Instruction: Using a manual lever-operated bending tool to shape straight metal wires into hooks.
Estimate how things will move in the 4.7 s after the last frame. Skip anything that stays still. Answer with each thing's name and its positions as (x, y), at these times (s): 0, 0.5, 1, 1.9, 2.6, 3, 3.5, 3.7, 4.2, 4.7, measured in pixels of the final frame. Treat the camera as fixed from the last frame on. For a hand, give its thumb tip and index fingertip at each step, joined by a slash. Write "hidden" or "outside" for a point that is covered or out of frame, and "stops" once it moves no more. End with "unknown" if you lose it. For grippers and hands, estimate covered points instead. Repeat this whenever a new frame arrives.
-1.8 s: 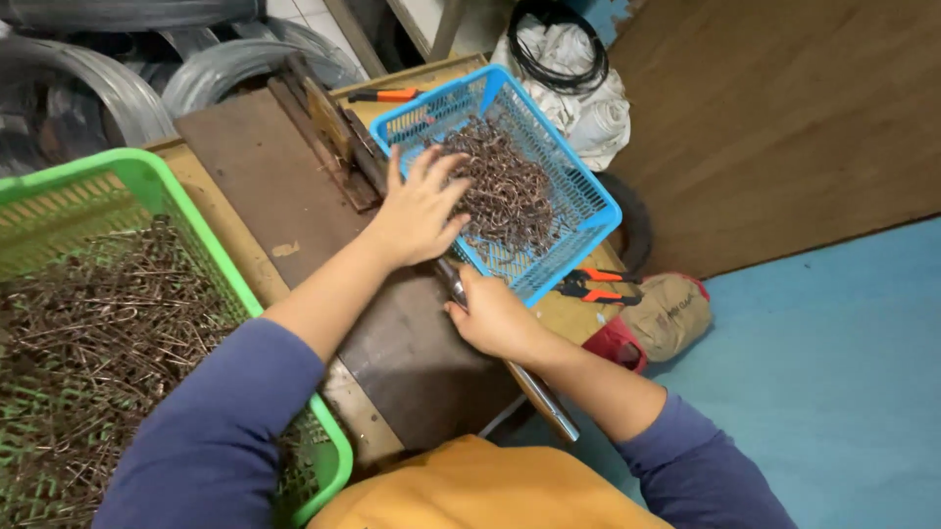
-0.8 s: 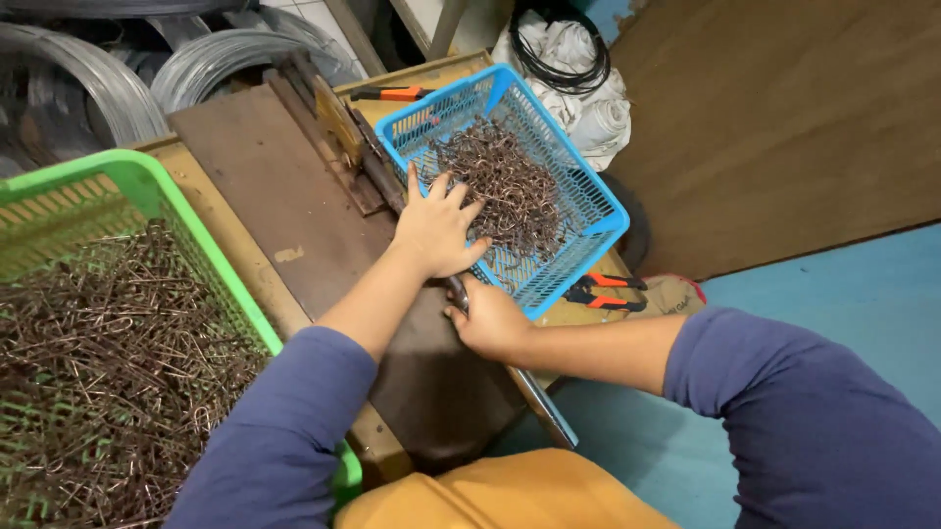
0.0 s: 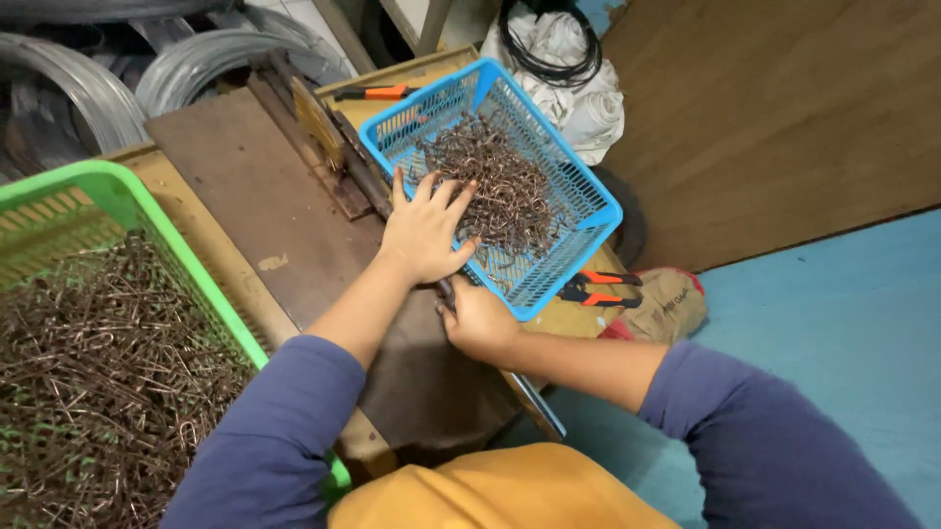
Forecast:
copper-coloured wire hook: (326, 170) (321, 170) (316, 170) (315, 182) (290, 199) hidden hidden hidden hidden hidden
left hand: (477, 242)/(474, 185) (308, 170)/(276, 136) (304, 179)/(298, 177) (306, 185)/(304, 185) (250, 217)/(255, 212) (360, 273)/(361, 281) (330, 381)/(227, 302) (254, 397)/(119, 352) (209, 387)/(84, 369) (164, 363)/(157, 352)
right hand: (440, 306)/(449, 287) (433, 314)/(426, 245) (442, 314)/(427, 234) (436, 319)/(435, 235) (431, 312)/(435, 251) (431, 315)/(434, 259) (430, 314)/(432, 260) (428, 316)/(429, 255) stops

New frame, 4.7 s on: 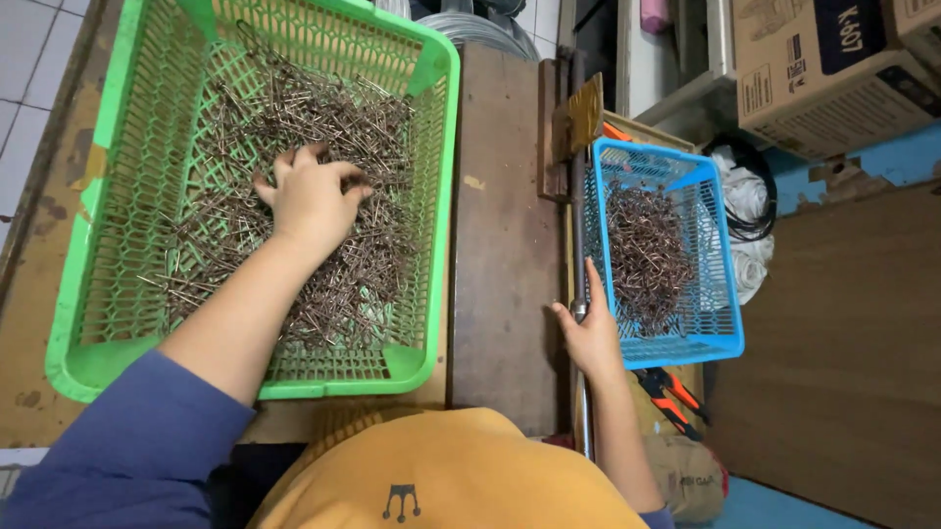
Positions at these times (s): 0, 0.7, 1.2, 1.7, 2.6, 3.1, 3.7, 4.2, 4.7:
copper-coloured wire hook: hidden (356, 171) (369, 192) (376, 198) (373, 181) (387, 197) (385, 203) (389, 202) (462, 189)
left hand: (361, 192)/(360, 181) (353, 152)/(367, 138) (368, 196)/(379, 136) (367, 195)/(395, 143) (372, 168)/(388, 143) (378, 173)/(393, 158) (383, 179)/(383, 166) (379, 183)/(388, 184) (448, 196)/(458, 183)

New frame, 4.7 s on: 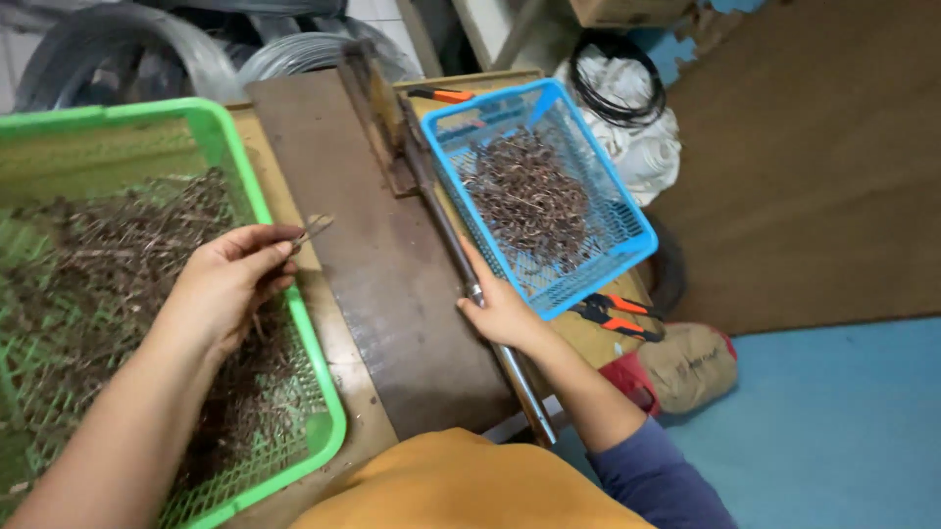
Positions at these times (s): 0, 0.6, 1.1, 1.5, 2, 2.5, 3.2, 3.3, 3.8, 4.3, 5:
steel lever handle of bending tool: (469, 282) (488, 248) (483, 258) (483, 255) (483, 264) (479, 266) stops
copper-coloured wire hook: (309, 232) (371, 143) (382, 141) (385, 145) (372, 151) (378, 146) (392, 141) stops
left hand: (289, 250)/(295, 232) (360, 148)/(360, 141) (377, 140)/(373, 133) (382, 136)/(372, 127) (364, 149)/(358, 146) (373, 148)/(368, 146) (513, 195)/(516, 154) (530, 213)/(533, 165) (529, 215)/(529, 171) (522, 223)/(520, 182) (524, 228)/(527, 177)
right hand: (463, 303)/(462, 236) (483, 279)/(472, 209) (474, 282)/(468, 217) (471, 279)/(468, 214) (469, 285)/(469, 221) (467, 287)/(468, 222) (459, 283)/(472, 239) (458, 279)/(470, 243) (458, 288)/(476, 253) (461, 280)/(472, 258) (467, 282)/(475, 262)

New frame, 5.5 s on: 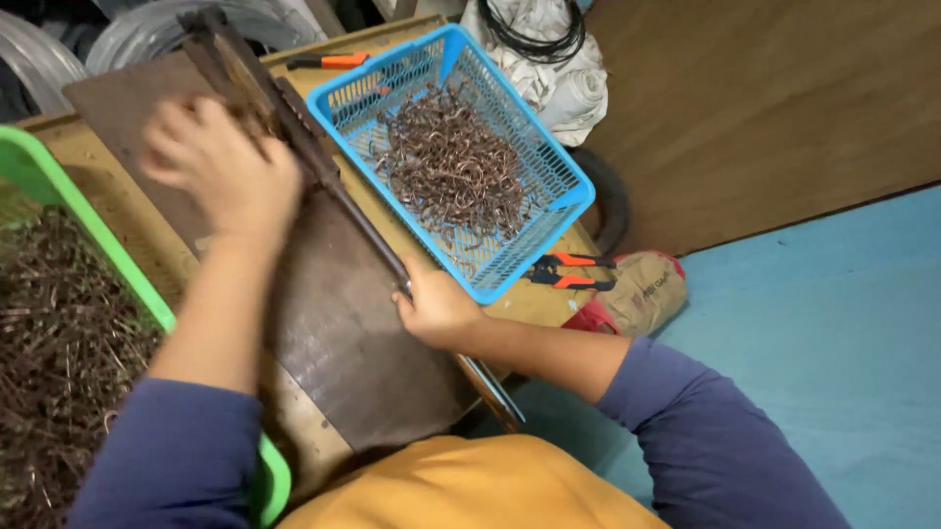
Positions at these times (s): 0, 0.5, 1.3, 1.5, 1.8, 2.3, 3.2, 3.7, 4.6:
steel lever handle of bending tool: (397, 270) (394, 272) (389, 265) (395, 260) (408, 248) (390, 275) (396, 276) (395, 281) (395, 263)
copper-coloured wire hook: (263, 143) (263, 140) (262, 141) (264, 143) (292, 172) (259, 174) hidden hidden hidden
left hand: (260, 151)/(225, 122) (246, 144)/(250, 137) (251, 143)/(256, 137) (255, 142)/(256, 139) (277, 179)/(279, 171) (224, 186)/(231, 185) (310, 274)/(231, 144) (152, 393)/outside (49, 385)/(58, 330)
right hand: (397, 296)/(401, 263) (398, 296)/(376, 232) (395, 289)/(370, 224) (401, 290)/(366, 221) (407, 269)/(366, 182) (390, 298)/(374, 227) stops

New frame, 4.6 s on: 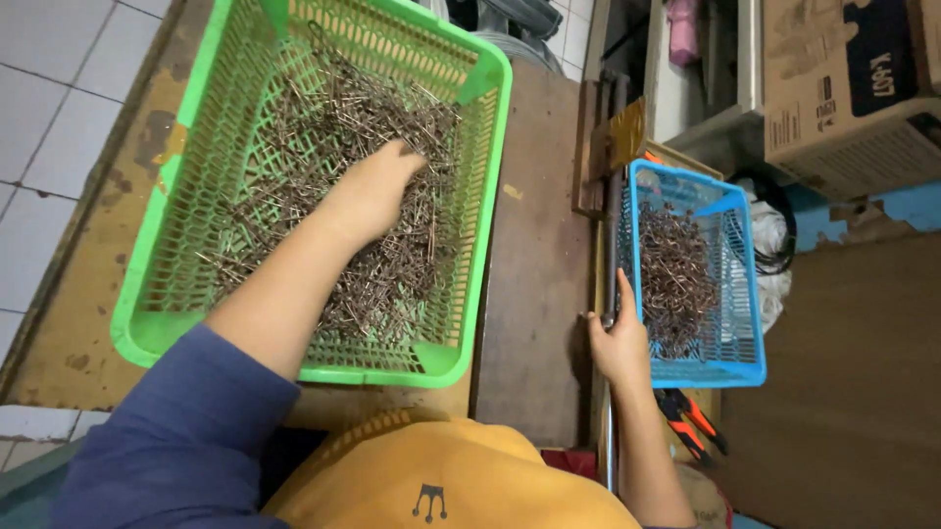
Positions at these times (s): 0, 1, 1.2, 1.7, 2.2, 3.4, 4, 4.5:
copper-coloured wire hook: hidden hidden hidden (397, 220) (407, 220) hidden (400, 212) (441, 228)
left hand: (388, 193)/(419, 169) (385, 188)/(393, 156) (375, 234)/(364, 209) (394, 215)/(399, 219) (412, 206)/(422, 202) (380, 259)/(364, 232) (393, 208)/(392, 207) (444, 220)/(451, 204)

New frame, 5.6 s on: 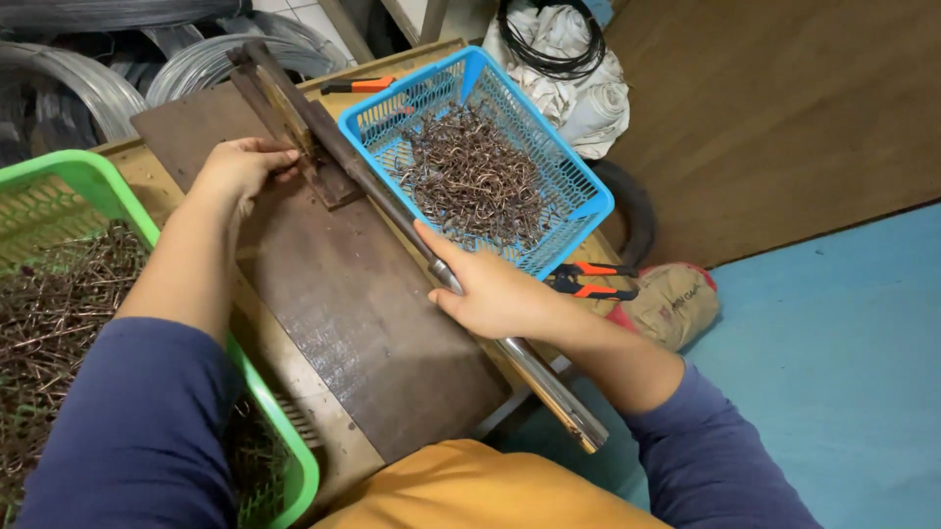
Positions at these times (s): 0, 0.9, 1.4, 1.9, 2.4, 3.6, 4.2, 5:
left hand: (297, 153)/(293, 146) (288, 160)/(282, 155) (300, 152)/(296, 148) (444, 197)/(442, 139) (468, 218)/(466, 162) (461, 222)/(467, 170) (458, 222)/(459, 172) (292, 152)/(286, 151)
right hand: (437, 296)/(419, 226) (426, 301)/(411, 232) (416, 307)/(403, 236) (424, 299)/(428, 234) (410, 299)/(428, 252) (425, 286)/(434, 271) (428, 286)/(432, 269) (409, 293)/(420, 228)

